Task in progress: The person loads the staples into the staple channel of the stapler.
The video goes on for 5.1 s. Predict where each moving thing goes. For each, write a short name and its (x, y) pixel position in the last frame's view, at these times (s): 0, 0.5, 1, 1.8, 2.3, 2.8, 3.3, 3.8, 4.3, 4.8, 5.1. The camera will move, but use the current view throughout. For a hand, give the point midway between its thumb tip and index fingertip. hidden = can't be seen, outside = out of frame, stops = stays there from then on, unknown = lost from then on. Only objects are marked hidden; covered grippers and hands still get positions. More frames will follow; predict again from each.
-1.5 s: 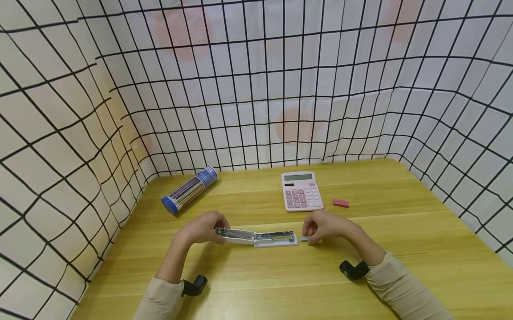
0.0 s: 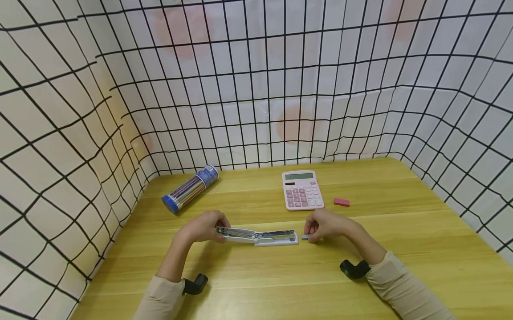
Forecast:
small silver strip of staples: (307, 236) (307, 236) (306, 234) (304, 231) (301, 230) (299, 230) (296, 231) (292, 231) (290, 232) (287, 232) (286, 233)
right hand: (311, 237) (312, 237) (311, 236) (309, 232) (306, 231) (304, 232) (301, 233) (297, 232) (294, 234) stops

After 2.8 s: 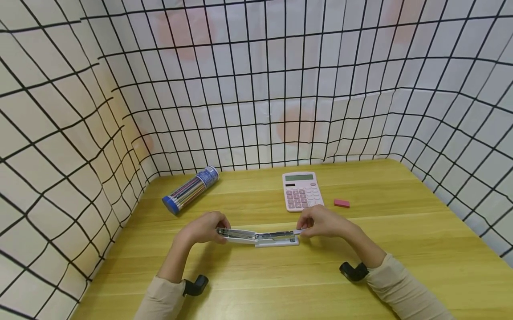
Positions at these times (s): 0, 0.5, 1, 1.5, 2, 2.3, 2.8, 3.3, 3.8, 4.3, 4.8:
small silver strip of staples: (299, 231) (296, 232) (293, 232) (290, 233) stops
right hand: (304, 233) (301, 234) (297, 233) (294, 234) (291, 235) (290, 235) (292, 235) (296, 236) unknown

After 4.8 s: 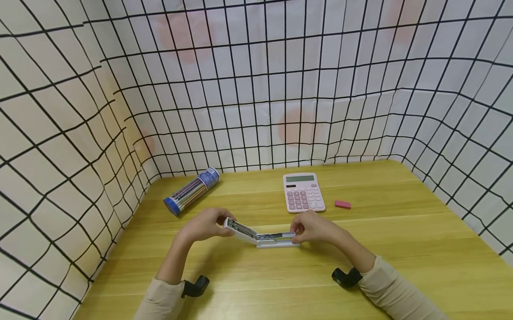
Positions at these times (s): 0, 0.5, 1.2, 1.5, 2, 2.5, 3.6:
white stapler: (261, 238) (264, 238) (268, 237) (269, 236) (271, 236) (273, 235) (277, 235)
left hand: (238, 228) (249, 224) (262, 220) (264, 220) (273, 221) (279, 222) (289, 227)

